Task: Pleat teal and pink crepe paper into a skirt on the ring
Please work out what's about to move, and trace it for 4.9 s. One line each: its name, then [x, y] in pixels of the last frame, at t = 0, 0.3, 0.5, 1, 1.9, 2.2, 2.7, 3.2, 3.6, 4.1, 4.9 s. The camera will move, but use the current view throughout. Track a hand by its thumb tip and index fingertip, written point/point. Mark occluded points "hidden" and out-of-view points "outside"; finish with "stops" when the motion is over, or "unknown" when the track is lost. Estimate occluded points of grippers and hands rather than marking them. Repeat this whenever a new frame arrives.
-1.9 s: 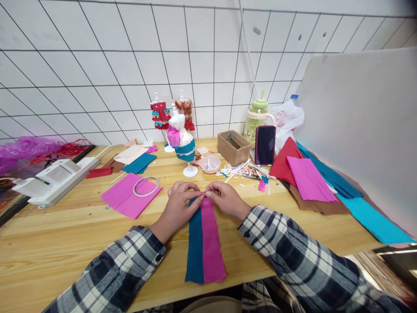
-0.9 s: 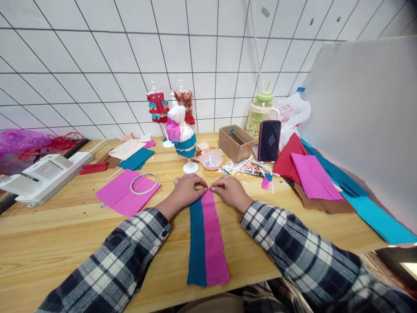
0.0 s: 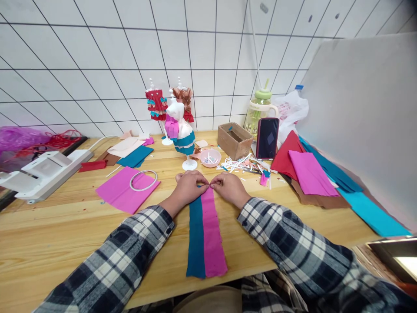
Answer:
teal and pink crepe paper strip: [205, 233] [205, 232] [205, 234] [205, 233] [203, 235] [203, 232] [202, 232] [202, 233] [205, 211] [206, 181] [192, 174]
left hand: [208, 185]/[208, 186] [207, 184]/[207, 185] [207, 184]/[207, 185] [206, 186]/[207, 188] [202, 188]/[202, 190] [196, 193]/[203, 190] [192, 183]/[194, 175] [198, 186]/[191, 187] [184, 170]/[183, 172] [189, 190]/[181, 165] [179, 173]/[183, 167]
right hand: [211, 185]/[210, 185] [213, 184]/[212, 176] [211, 184]/[209, 179] [214, 185]/[208, 186] [214, 188]/[205, 189] [214, 183]/[207, 183] [210, 182]/[209, 182] [206, 186]/[207, 185] [220, 169]/[218, 170] [211, 186]/[208, 189] [211, 188]/[209, 189]

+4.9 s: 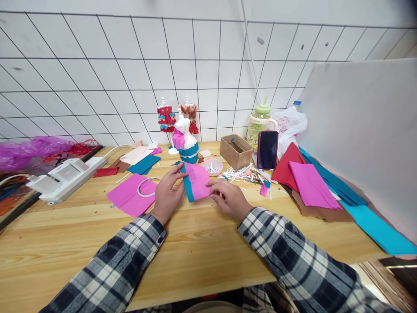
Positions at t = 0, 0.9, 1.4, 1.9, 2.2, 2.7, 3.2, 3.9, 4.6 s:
left hand: [184, 180]/[188, 175] [207, 207]/[205, 202] [208, 207]/[206, 202] [206, 204]/[205, 204] [204, 202]/[202, 204] [203, 198]/[201, 200] [202, 197]/[198, 199] [201, 197]/[198, 190] [209, 205]/[211, 201]

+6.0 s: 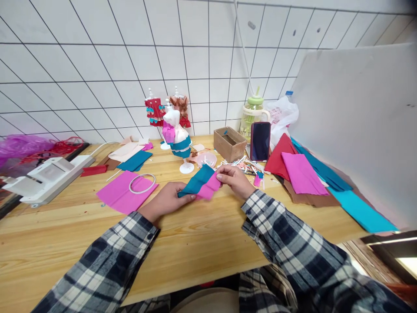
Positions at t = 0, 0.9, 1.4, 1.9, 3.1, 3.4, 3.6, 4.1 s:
teal and pink crepe paper strip: [202, 183] [209, 234] [207, 231] [209, 230] [206, 222] stops
thin white tape ring: [142, 183] [142, 183] [142, 183] [142, 183] [143, 183] [144, 186] [147, 182] [191, 184]
left hand: [199, 198]/[198, 199] [198, 194]/[196, 195] [197, 193]/[197, 193] [196, 195]/[199, 196] [148, 187]/[144, 188] [145, 196]/[144, 196] [147, 188]/[144, 189] [203, 197]/[205, 189]
right hand: [216, 176]/[216, 178] [205, 194]/[205, 193] [207, 190]/[206, 189] [209, 190]/[207, 191] [215, 189]/[204, 190] [216, 185]/[205, 187] [217, 186]/[206, 187] [199, 190]/[198, 178]

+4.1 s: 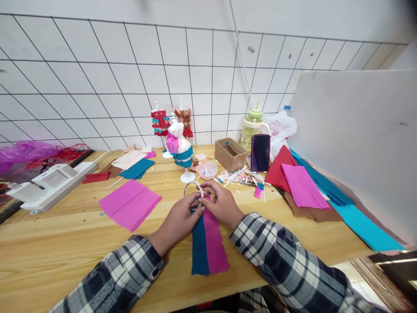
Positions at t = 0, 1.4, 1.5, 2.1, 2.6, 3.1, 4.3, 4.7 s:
thin white tape ring: [193, 195] [194, 198] [193, 199] [171, 187] [151, 191] stops
left hand: [204, 207]/[206, 199] [201, 206]/[203, 206] [198, 207]/[197, 212] [171, 190]/[172, 197] [194, 201]/[193, 199] [200, 205]/[200, 210] [200, 207]/[202, 209] [202, 207]/[203, 208]
right hand: [199, 201]/[199, 188] [203, 199]/[199, 195] [203, 199]/[200, 199] [204, 201]/[201, 203] [203, 198]/[203, 198] [200, 202]/[199, 200] [204, 203]/[203, 205] [207, 196]/[206, 196]

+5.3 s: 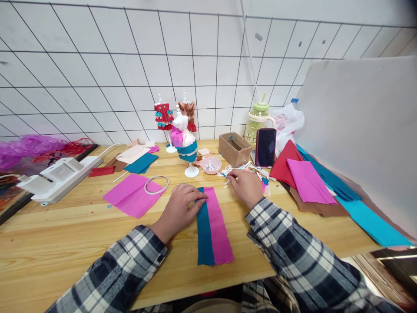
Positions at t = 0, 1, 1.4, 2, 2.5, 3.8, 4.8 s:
left hand: [205, 200]/[208, 198] [206, 214]/[212, 202] [206, 214]/[211, 201] [205, 206]/[208, 194] [204, 206]/[209, 193] [203, 202]/[206, 196] [202, 193]/[203, 193]
right hand: [233, 177]/[226, 171] [222, 188]/[218, 189] [217, 192]/[210, 191] [214, 185]/[210, 183] [236, 177]/[233, 169] [214, 186]/[210, 188] [208, 190]/[207, 181]

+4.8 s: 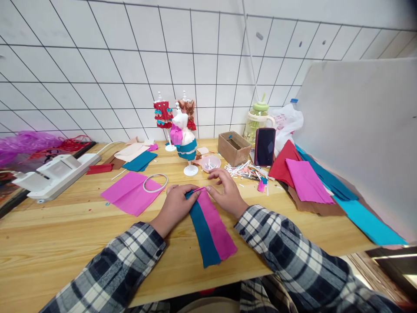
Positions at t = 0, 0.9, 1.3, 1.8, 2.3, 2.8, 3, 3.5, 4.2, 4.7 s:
teal and pink crepe paper strip: [210, 228] [211, 228] [211, 228] [211, 226] [212, 226] [212, 227] [212, 227] [209, 205] [197, 185] [196, 183]
left hand: [201, 191]/[202, 192] [204, 192]/[204, 194] [203, 194]/[204, 195] [198, 191]/[198, 191] [198, 192]/[200, 191] [198, 195]/[203, 197] [198, 196]/[204, 198] [180, 176]/[175, 162] [205, 210]/[202, 199] [199, 201]/[199, 204]
right hand: [207, 189]/[206, 179] [205, 190]/[206, 190] [205, 192]/[204, 190] [210, 188]/[208, 180] [211, 189]/[207, 187] [217, 190]/[209, 192] [215, 187]/[208, 185] [224, 175]/[221, 174] [212, 197]/[207, 197] [207, 201]/[205, 200]

